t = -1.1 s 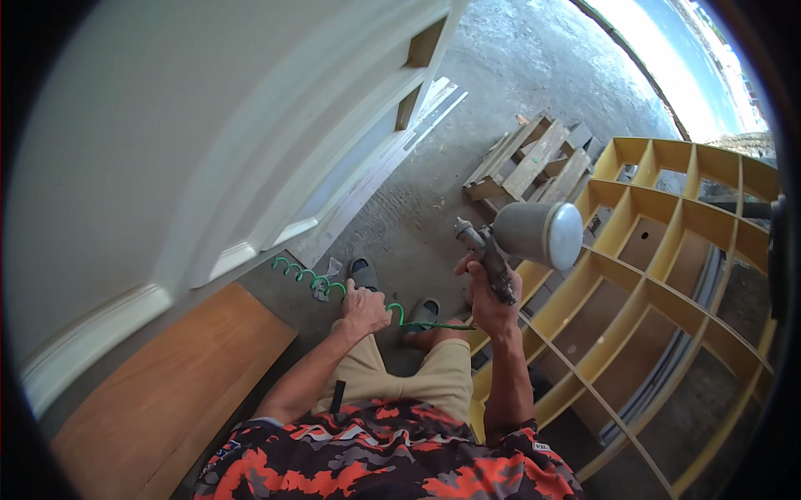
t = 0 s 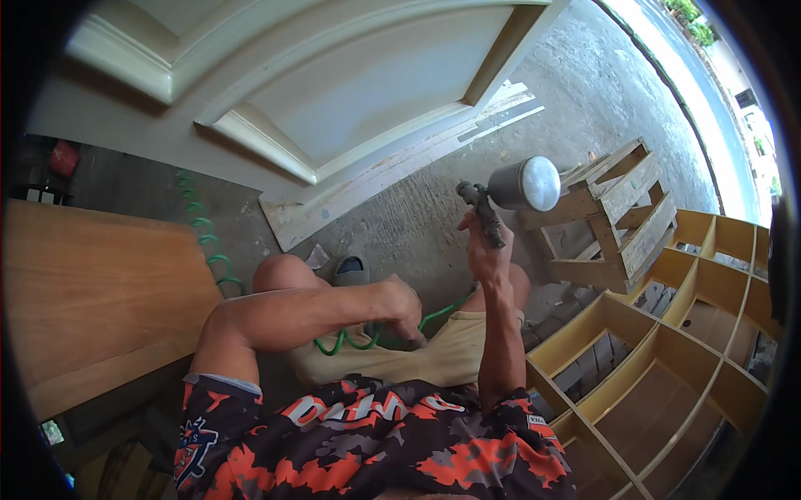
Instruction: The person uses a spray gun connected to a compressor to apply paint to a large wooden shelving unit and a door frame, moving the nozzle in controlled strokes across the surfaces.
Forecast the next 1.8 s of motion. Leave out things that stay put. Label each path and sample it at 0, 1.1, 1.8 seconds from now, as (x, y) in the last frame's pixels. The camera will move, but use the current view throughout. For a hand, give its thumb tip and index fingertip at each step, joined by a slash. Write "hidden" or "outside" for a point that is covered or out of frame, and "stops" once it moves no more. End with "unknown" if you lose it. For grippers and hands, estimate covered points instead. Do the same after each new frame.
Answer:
metal spray gun with silver cup: (503, 194) (498, 172) (549, 116)
green coiled air hose: (340, 341) (335, 347) (347, 325)
left hand: (414, 341)/(395, 322) (390, 279)/(394, 277) (404, 270)/(401, 263)
right hand: (471, 215)/(469, 219) (467, 188)/(462, 205) (519, 129)/(516, 151)

